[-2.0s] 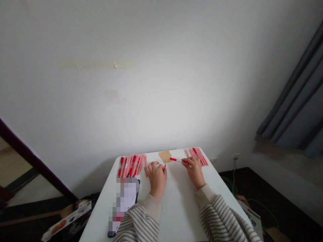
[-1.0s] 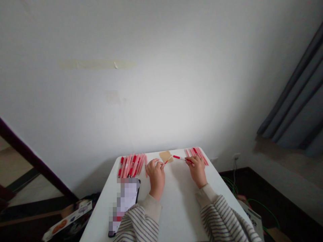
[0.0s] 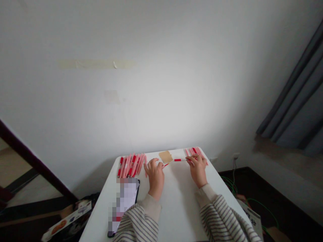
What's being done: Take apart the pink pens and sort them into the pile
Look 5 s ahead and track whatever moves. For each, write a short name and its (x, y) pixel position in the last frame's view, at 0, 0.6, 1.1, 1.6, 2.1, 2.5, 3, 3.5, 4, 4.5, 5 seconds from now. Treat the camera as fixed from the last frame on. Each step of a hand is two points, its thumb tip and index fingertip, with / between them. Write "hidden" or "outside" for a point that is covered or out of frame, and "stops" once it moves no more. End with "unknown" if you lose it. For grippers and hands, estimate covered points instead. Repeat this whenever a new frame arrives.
left hand: (161, 166)/(163, 166) (165, 167)/(167, 168) (167, 167)/(168, 167) (165, 166)/(166, 165) (168, 167)/(169, 167) (167, 167)/(168, 164) (166, 166)/(168, 165) (166, 167)/(167, 163) (163, 166)/(164, 162) (162, 169)/(162, 168) (161, 169)/(162, 168)
right hand: (189, 158)/(186, 158) (187, 160)/(184, 160) (183, 162)/(180, 162) (186, 160)/(183, 159) (184, 161)/(181, 161) (183, 162)/(180, 161) (184, 161)/(181, 161) stops

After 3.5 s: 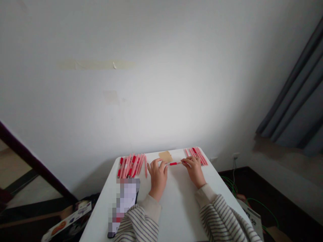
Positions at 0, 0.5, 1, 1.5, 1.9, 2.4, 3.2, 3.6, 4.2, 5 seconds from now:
left hand: (166, 167)/(167, 163) (163, 167)/(164, 163) (162, 169)/(162, 168) (161, 169)/(162, 168) (162, 169)/(163, 167) (162, 168)/(163, 169) (162, 166)/(164, 165) (164, 167)/(165, 166) stops

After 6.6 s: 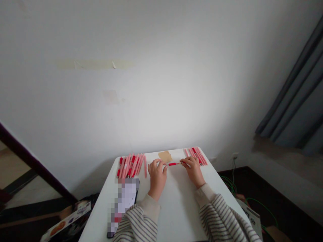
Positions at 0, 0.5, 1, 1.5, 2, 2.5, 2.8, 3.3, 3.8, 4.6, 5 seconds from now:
left hand: (165, 167)/(166, 165) (162, 168)/(162, 164) (157, 170)/(157, 168) (159, 167)/(159, 168) (162, 164)/(162, 166) (163, 164)/(162, 167) (164, 163)/(163, 167) (165, 165)/(165, 166) (165, 165)/(166, 167) (166, 165)/(167, 164) (166, 165)/(167, 164)

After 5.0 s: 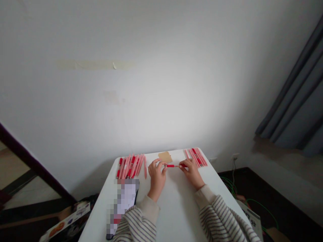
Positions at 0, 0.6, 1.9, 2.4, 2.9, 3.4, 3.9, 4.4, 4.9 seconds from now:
right hand: (180, 166)/(179, 167) (180, 165)/(180, 167) (179, 165)/(180, 166) (179, 165)/(179, 164) (180, 165)/(180, 167) (180, 165)/(179, 165) (180, 164)/(179, 165) (182, 164)/(184, 160) (184, 161)/(182, 162)

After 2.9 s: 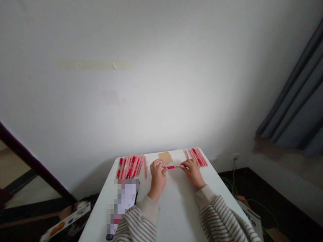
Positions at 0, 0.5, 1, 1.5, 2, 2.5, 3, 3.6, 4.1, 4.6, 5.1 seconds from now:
red retractable pen: (178, 166) (178, 166) (178, 166) (179, 165) (180, 163) (188, 165) stops
small clear pen tip cone: (166, 168) (166, 168) (166, 167) (166, 168) (169, 169) (179, 172) stops
left hand: (165, 167)/(166, 168) (165, 168)/(166, 169) (165, 167)/(166, 168) (166, 168)/(166, 167) (169, 169)/(168, 167) (171, 172)/(169, 169) (170, 176)/(170, 172) (170, 176)/(170, 172) (170, 176)/(170, 172) (171, 176)/(170, 171) (169, 173)/(167, 163)
right hand: (180, 165)/(180, 167) (180, 165)/(180, 165) (180, 164)/(180, 165) (182, 164)/(184, 160) (185, 161)/(183, 162) (197, 155)/(190, 159) (199, 158)/(193, 166) (198, 157)/(195, 163) (198, 157)/(196, 163) (199, 155)/(195, 160) (194, 157)/(191, 155)

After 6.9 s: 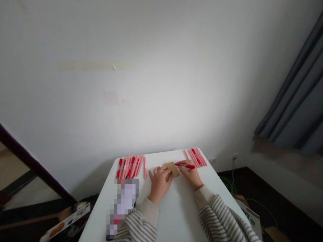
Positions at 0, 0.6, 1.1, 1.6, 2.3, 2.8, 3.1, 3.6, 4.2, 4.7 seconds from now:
red retractable pen: (185, 165) (183, 163) (183, 163) (184, 162) (185, 162) (188, 161) (191, 160) (192, 163) stops
small clear pen tip cone: (175, 164) (175, 166) (176, 167) (176, 167) (177, 167) (178, 163) (180, 164) (182, 171) stops
right hand: (179, 166)/(178, 163) (177, 164)/(177, 165) (177, 164)/(177, 165) (179, 164)/(178, 165) (180, 164)/(179, 165) (182, 161)/(181, 162) (188, 159)/(185, 160) (204, 157)/(190, 163) (202, 157)/(194, 166) (201, 155)/(192, 164)

